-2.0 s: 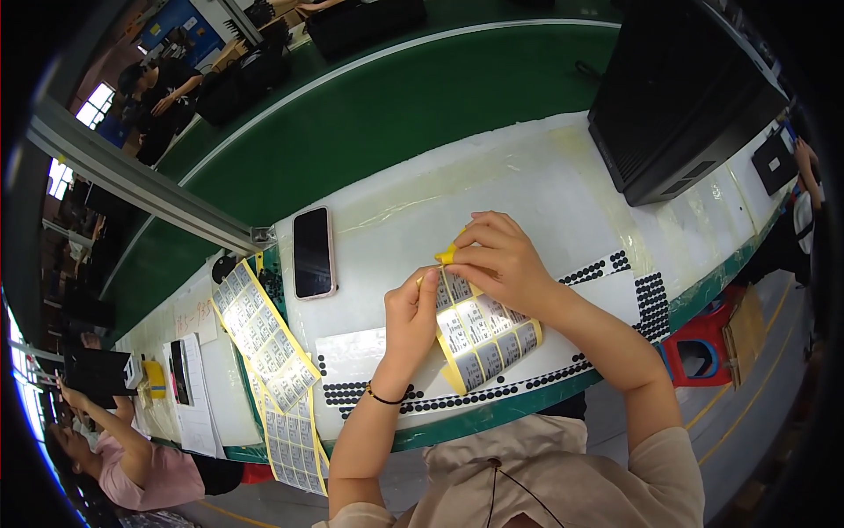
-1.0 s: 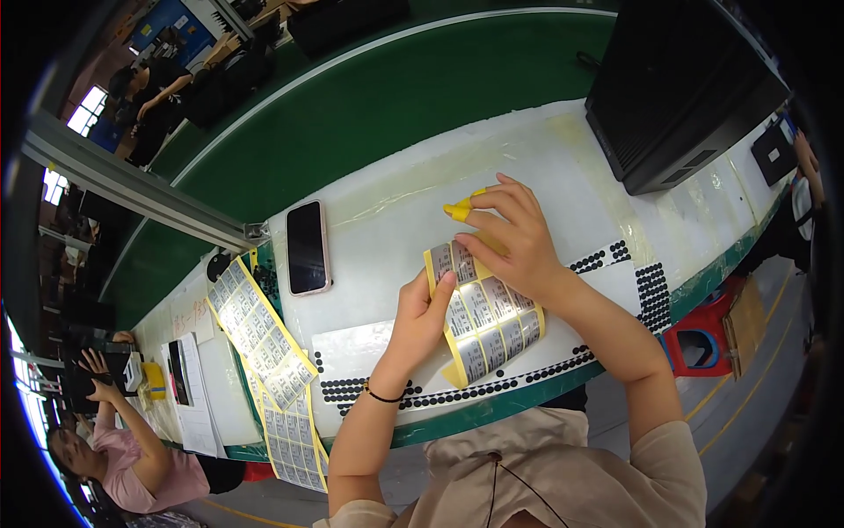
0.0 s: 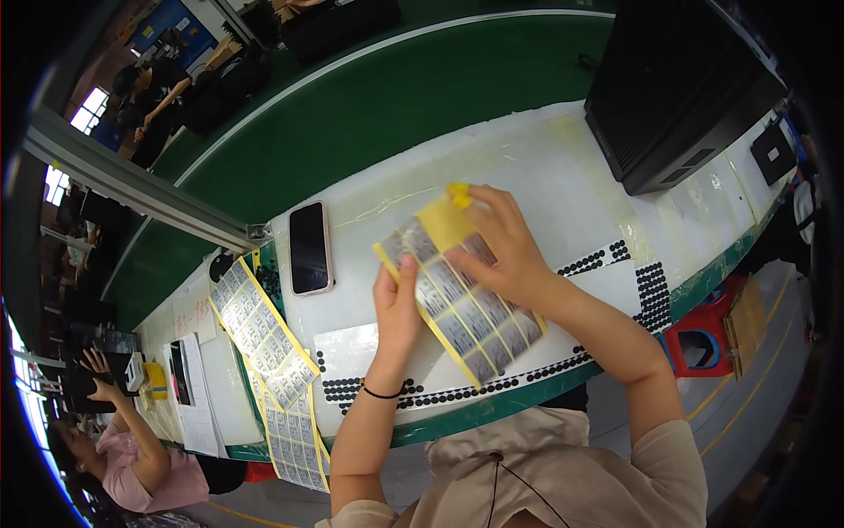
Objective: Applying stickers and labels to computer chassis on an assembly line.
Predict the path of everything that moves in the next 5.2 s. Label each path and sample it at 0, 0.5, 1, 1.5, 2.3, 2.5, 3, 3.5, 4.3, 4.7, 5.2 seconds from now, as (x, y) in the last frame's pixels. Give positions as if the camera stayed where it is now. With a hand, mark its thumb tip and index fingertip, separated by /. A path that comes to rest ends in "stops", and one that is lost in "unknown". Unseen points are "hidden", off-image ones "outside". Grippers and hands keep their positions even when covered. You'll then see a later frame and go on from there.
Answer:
yellow backing sheet of silver labels: (462, 293) (432, 260) (451, 286) (458, 288) (466, 288) (466, 289) (477, 296) (480, 301) (480, 287) (477, 304) (479, 302)
left hand: (405, 258)/(417, 249) (379, 259)/(361, 238) (421, 266)/(398, 234) (429, 268)/(394, 229) (422, 270)/(403, 236) (423, 272)/(401, 236) (438, 280)/(419, 248) (443, 281)/(423, 249) (433, 275)/(414, 256) (435, 279)/(418, 260) (438, 275)/(429, 265)
right hand: (457, 254)/(454, 215) (457, 232)/(451, 224) (452, 254)/(439, 246) (454, 257)/(432, 247) (461, 252)/(451, 233) (460, 249)/(455, 223) (459, 274)/(459, 255) (454, 270)/(451, 262) (469, 233)/(461, 229) (454, 274)/(458, 264) (461, 258)/(462, 250)

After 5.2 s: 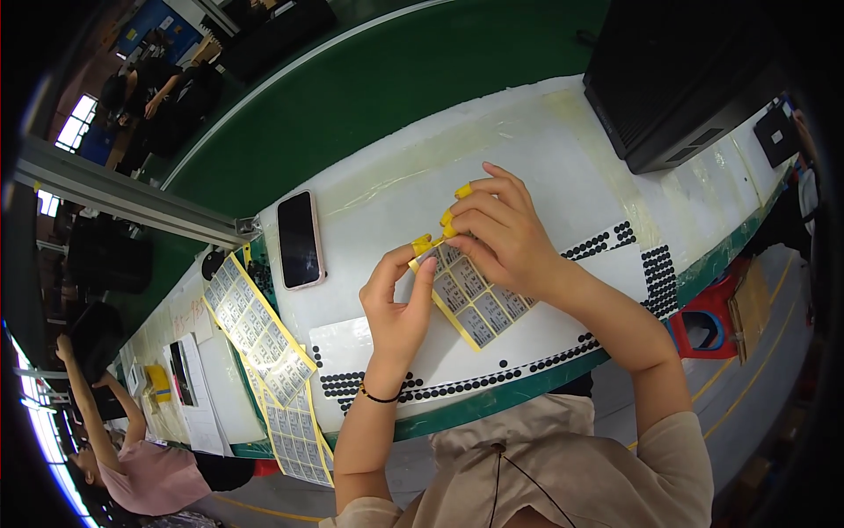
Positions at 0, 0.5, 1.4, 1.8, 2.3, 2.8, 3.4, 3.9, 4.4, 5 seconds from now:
yellow backing sheet of silver labels: (476, 290) (474, 298) (472, 315) (457, 306) (442, 296) (437, 287) (402, 259) (397, 258) (424, 255) (444, 269)
left hand: (432, 263)/(422, 252) (425, 260)/(423, 257) (432, 266)/(428, 268) (400, 256)/(410, 262) (374, 252)/(388, 260) (360, 251)/(379, 263) (310, 268)/(337, 257) (300, 279)/(315, 242) (422, 275)/(369, 229) (428, 266)/(403, 225)
right hand: (456, 244)/(456, 236) (453, 244)/(455, 235) (450, 263)/(449, 250) (449, 246)/(454, 235) (453, 228)/(464, 227) (462, 214)/(467, 221) (447, 238)/(438, 207) (440, 247)/(435, 224) (444, 245)/(441, 233) (444, 258)/(445, 240)

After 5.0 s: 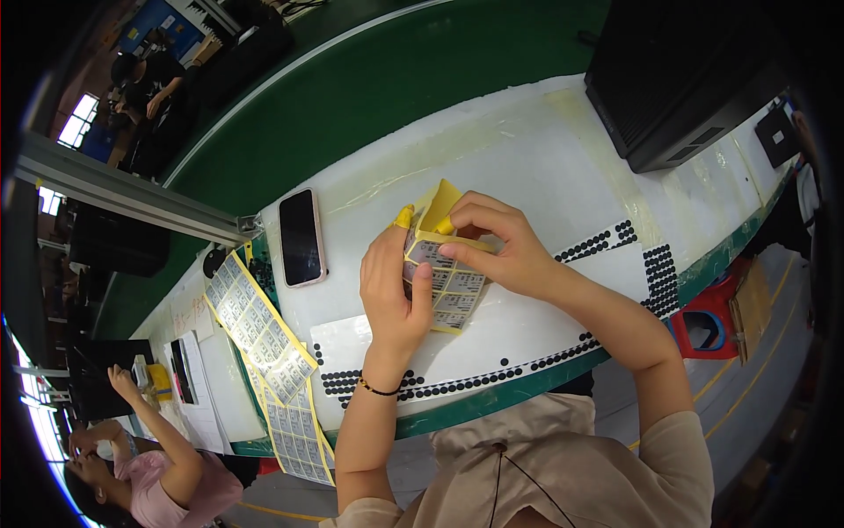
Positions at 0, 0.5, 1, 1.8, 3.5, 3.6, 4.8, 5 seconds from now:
yellow backing sheet of silver labels: (446, 267) (459, 270) (461, 270) (473, 285) (460, 255) (460, 259) (433, 232) (432, 228)
left hand: (430, 263)/(405, 223) (424, 261)/(428, 251) (427, 261)/(431, 264) (448, 267)/(450, 256) (420, 256)/(419, 247) (418, 257)/(417, 248) (351, 252)/(372, 234) (357, 254)/(376, 237)
right hand: (446, 255)/(447, 238) (449, 250)/(455, 235) (449, 242)/(457, 223) (451, 258)/(453, 250) (457, 226)/(459, 223) (457, 227)/(459, 224) (468, 200)/(461, 185) (469, 201)/(464, 186)

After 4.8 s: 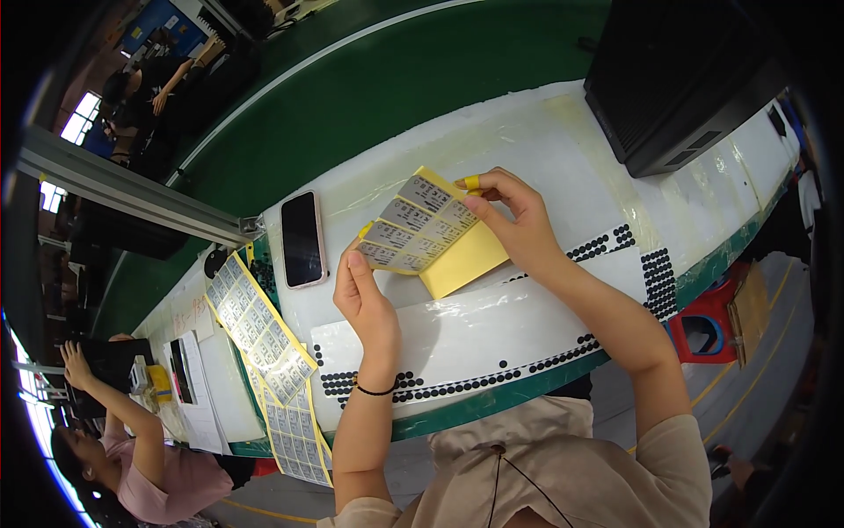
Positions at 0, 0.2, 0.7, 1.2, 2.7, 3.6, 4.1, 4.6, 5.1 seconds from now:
yellow backing sheet of silver labels: (433, 235) (432, 231) (404, 241) (414, 245) (450, 260) (460, 260) (465, 251) (480, 244) (483, 232)
left hand: (352, 254)/(373, 237) (358, 256)/(377, 240) (324, 261)/(331, 229) (421, 263)/(397, 231) (434, 263)/(428, 247) (430, 260)/(428, 253) (425, 255)/(426, 246) (443, 248)/(441, 234) (444, 241)/(447, 229)
right hand: (467, 204)/(460, 189) (469, 205)/(464, 190) (451, 239)/(445, 206) (449, 254)/(446, 213) (454, 251)/(455, 240) (463, 230)/(459, 224) (470, 217)/(469, 210) (501, 193)/(499, 194) (506, 175)/(501, 176)

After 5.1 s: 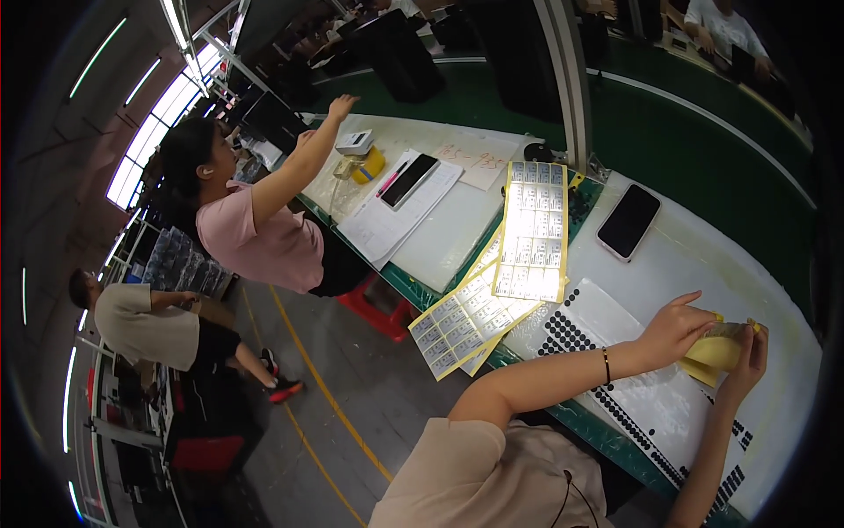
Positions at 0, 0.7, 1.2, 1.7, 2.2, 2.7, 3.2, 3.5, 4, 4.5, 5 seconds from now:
yellow backing sheet of silver labels: (715, 348) (715, 347) (717, 347) (715, 346) (715, 347) (714, 344) (717, 344) (717, 343) (716, 345) (719, 345) (718, 365)
left hand: (707, 329)/(711, 324) (709, 325)/(715, 318) (710, 322)/(715, 312) (708, 319)/(711, 319) (705, 319)/(708, 316) (708, 325)/(709, 309) (709, 325)/(707, 313) (708, 324)/(706, 315) (710, 332)/(705, 320) (700, 335)/(712, 318) (699, 399)/(704, 397)
right hand: (748, 333)/(745, 330) (752, 331)/(748, 326) (755, 329)/(752, 323) (754, 329)/(752, 320) (755, 330)/(752, 324) (757, 331)/(753, 323) (759, 329)/(754, 323) (758, 329)/(754, 321) (759, 329)/(754, 322) (771, 336)/(763, 317) (765, 321)/(740, 300)

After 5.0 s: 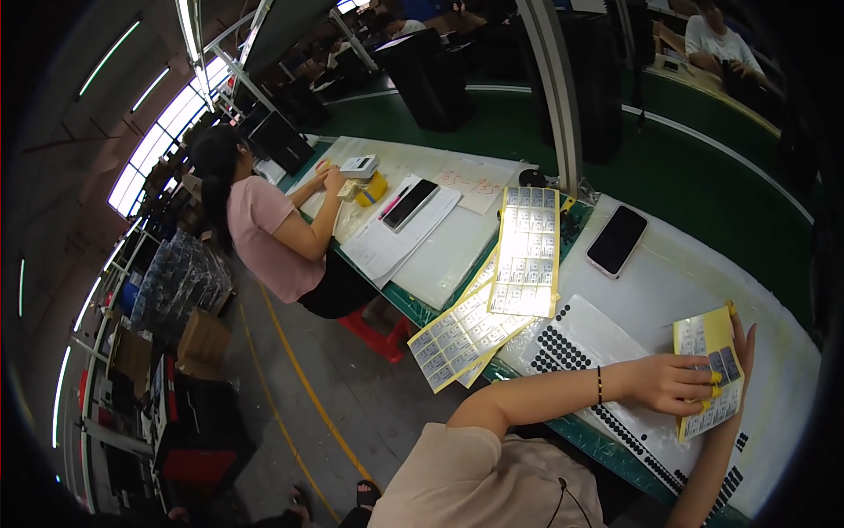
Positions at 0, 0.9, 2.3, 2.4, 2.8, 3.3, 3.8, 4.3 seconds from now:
yellow backing sheet of silver labels: (708, 370) (729, 332) (762, 332) (763, 331) (742, 370) (723, 380) (745, 340) (633, 327)
single silver label sticker: hidden hidden (764, 319) (765, 326) (761, 345) (764, 341) (789, 353) (783, 365)
left hand: (690, 402)/(694, 400) (681, 386)/(695, 388) (755, 324)/(772, 294) (752, 324)/(773, 298) (749, 346)/(768, 325) (753, 351)/(761, 322) (759, 305)/(762, 298) (625, 270)/(620, 251)
right hand: (754, 325)/(728, 307) (756, 330)/(752, 302) (776, 324)/(798, 320) (775, 329)/(793, 328) (771, 343)/(779, 347) (766, 343)/(778, 345) (795, 367)/(802, 374) (801, 363)/(804, 362)

